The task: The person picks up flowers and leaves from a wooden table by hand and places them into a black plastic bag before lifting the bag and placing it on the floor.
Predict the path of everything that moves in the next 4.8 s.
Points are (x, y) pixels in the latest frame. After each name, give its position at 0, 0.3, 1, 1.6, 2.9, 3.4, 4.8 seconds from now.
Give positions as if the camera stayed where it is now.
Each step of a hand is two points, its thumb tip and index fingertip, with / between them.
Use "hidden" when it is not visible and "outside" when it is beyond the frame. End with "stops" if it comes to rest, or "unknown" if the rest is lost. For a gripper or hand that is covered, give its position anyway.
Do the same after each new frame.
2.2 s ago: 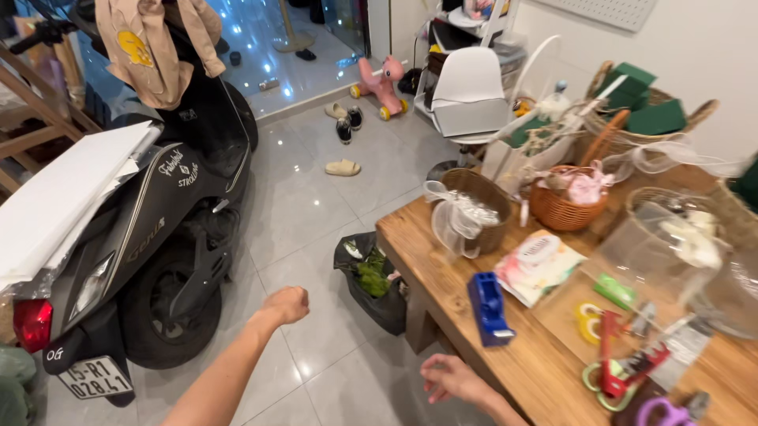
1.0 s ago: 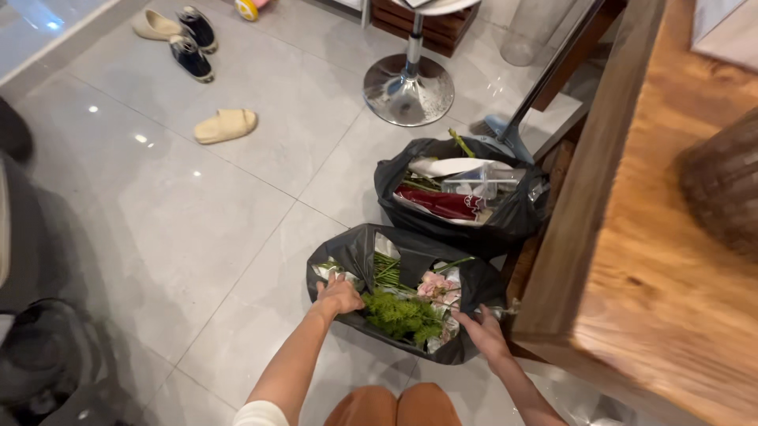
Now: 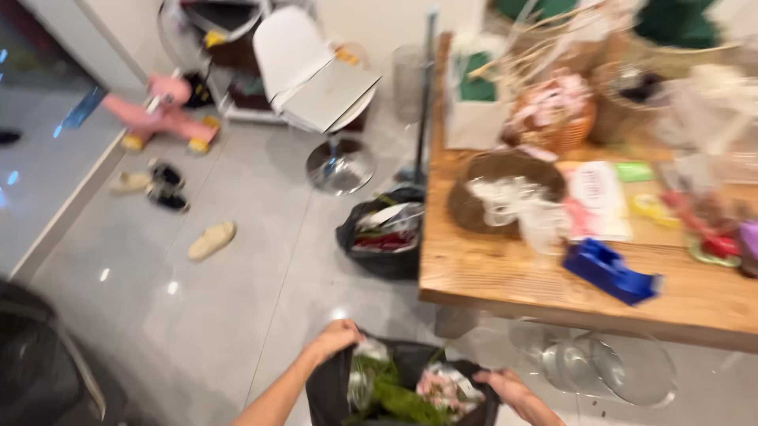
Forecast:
black plastic trash bag: (400, 386) (524, 418) outside outside outside stops
left hand: (359, 330)/(357, 332) (488, 418)/(470, 404) outside outside outside outside outside
right hand: (473, 371)/(474, 378) outside outside unknown

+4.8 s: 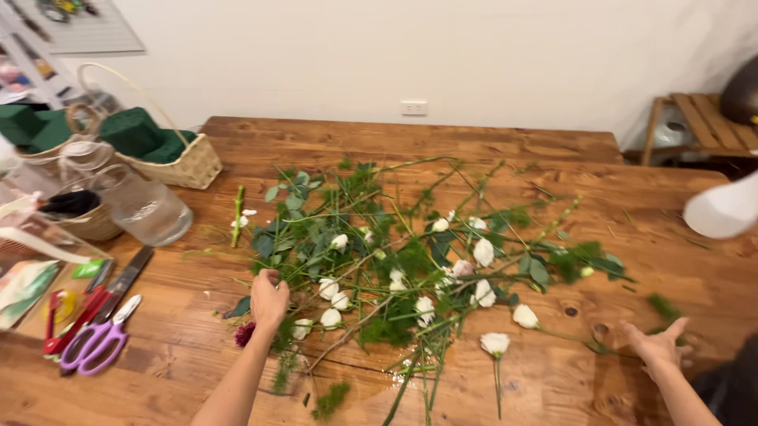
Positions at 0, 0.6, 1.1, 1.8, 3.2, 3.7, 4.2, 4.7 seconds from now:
black plastic trash bag: (732, 388) (732, 388) (732, 388) (732, 388) (732, 388) (732, 388) (732, 388) (729, 410)
bunch of white flowers and green stems: (373, 272) (380, 279) (384, 258) (401, 274) (399, 289) (395, 283) (381, 270) (353, 256)
left hand: (280, 279)/(277, 273) (250, 292)/(250, 284) (250, 236)/(231, 239) (278, 258)/(284, 235) (395, 349)/(387, 277) (395, 345)/(380, 272) (376, 315)/(352, 276) (344, 290)/(334, 260)
right hand: (621, 323)/(694, 323) (507, 287)/(524, 274) (449, 273)/(474, 262) (532, 333)/(557, 329) (438, 304)/(416, 325) (481, 305)/(493, 296) unknown

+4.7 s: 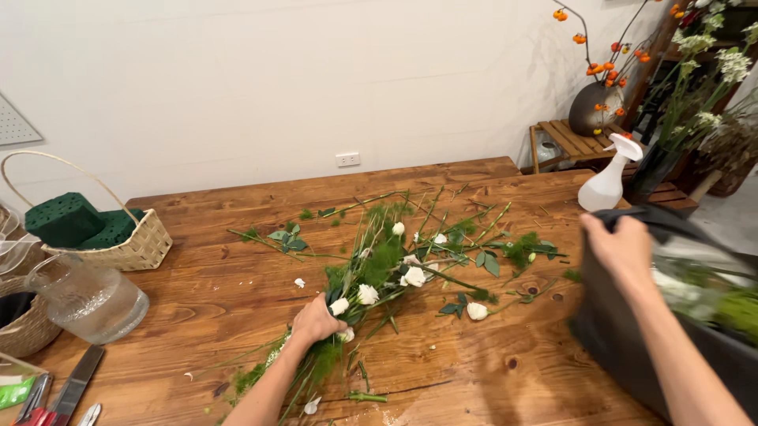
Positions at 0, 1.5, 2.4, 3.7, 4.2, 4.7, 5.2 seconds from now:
black plastic trash bag: (675, 317) (543, 324) stops
bunch of white flowers and green stems: (343, 298) (290, 276) (328, 292) (348, 271) (347, 282) (345, 277) (341, 277)
left hand: (349, 330)/(330, 305) (305, 308)/(299, 285) (341, 328)/(330, 286) (360, 305)/(350, 261) (349, 318)/(334, 268) (337, 308)/(336, 270) (331, 307)/(326, 266)
right hand: (585, 217)/(599, 241) (397, 296)/(394, 278) (354, 308)/(359, 298) (368, 290)/(365, 292) (365, 300)/(364, 313) (365, 240)/(349, 256) (351, 261)/(350, 264)

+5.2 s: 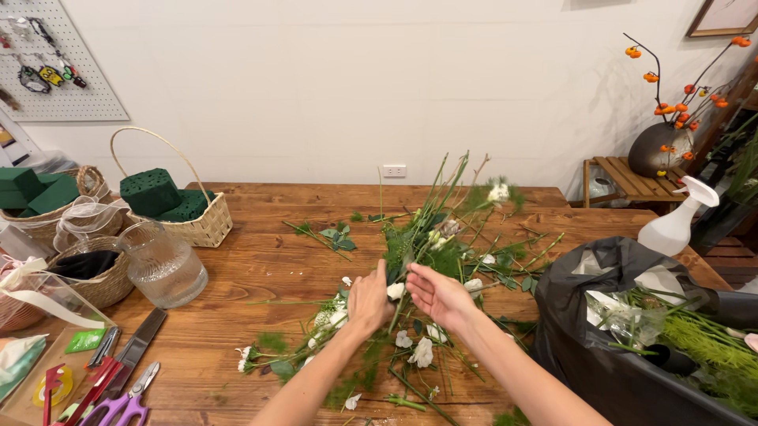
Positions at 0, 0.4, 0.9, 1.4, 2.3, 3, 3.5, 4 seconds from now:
black plastic trash bag: (651, 334) (651, 334) (651, 334) (651, 334) (651, 334) (651, 334) outside outside
bunch of white flowers and green stems: (397, 278) (390, 277) (398, 266) (408, 269) (423, 274) (474, 264) outside outside
left hand: (383, 306)/(383, 266) (372, 303)/(373, 261) (418, 287)/(399, 249) (433, 290)/(410, 255) (434, 305)/(431, 262) (502, 299)/(489, 244) outside outside
right hand: (412, 264)/(409, 266) (436, 263)/(429, 262) (420, 281)/(416, 282) (416, 290)/(418, 284) (542, 314)/(530, 309) (747, 329)/(744, 318) outside outside

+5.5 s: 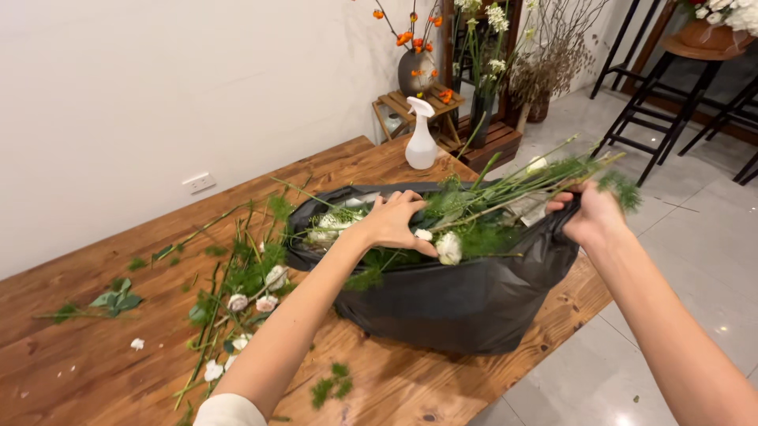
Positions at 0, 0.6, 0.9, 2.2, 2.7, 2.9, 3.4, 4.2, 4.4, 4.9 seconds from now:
black plastic trash bag: (438, 275) (447, 274) (437, 269) (446, 263) (452, 258) (462, 257) (472, 256) (471, 260) (468, 250) (461, 247)
bunch of white flowers and green stems: (456, 219) (460, 213) (443, 207) (439, 231) (420, 224) (417, 230) (417, 230) (442, 247) (447, 237) (445, 238)
left hand: (439, 251)/(432, 201) (462, 239)/(457, 181) (439, 224)/(447, 196) (427, 259)/(426, 255) (427, 246)/(441, 217) (366, 216)/(372, 189) (298, 210)/(292, 213) (303, 150)/(301, 157) (322, 156)/(323, 161) (278, 168)/(281, 170)
right hand: (584, 180)/(581, 186) (568, 180)/(579, 174) (566, 178)/(555, 171) (544, 144)/(532, 168) (541, 174)/(542, 170) (553, 197)/(567, 183) (374, 214)/(375, 187) (381, 262)/(368, 256) (399, 248)/(376, 241) (388, 241)/(376, 238)

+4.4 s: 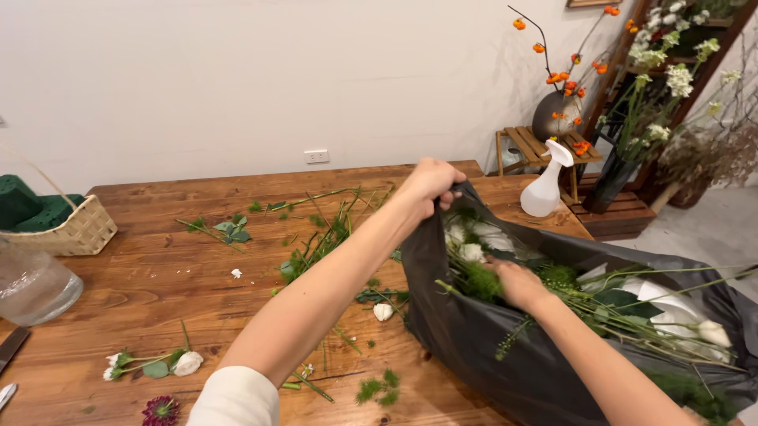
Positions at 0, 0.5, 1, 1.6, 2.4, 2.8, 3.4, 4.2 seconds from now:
black plastic trash bag: (574, 319) (568, 312) (560, 312) (566, 311) (569, 314) (582, 330) (534, 327) (536, 313)
bunch of white flowers and green stems: (557, 296) (556, 296) (555, 299) (555, 299) (572, 300) stops
left hand: (460, 171)/(457, 176) (425, 171)/(422, 173) (383, 226)/(385, 224) (418, 216)/(428, 217) (455, 151)/(456, 161) (497, 164)/(497, 150) (666, 301)/(679, 272) (542, 222)/(546, 214)
right hand: (494, 285)/(473, 269) (489, 274)/(475, 266) (434, 248)/(425, 242) (460, 247)/(466, 253) (462, 265)/(457, 259) (516, 247)/(498, 233) (712, 319)/(753, 308) (708, 280)/(721, 248)

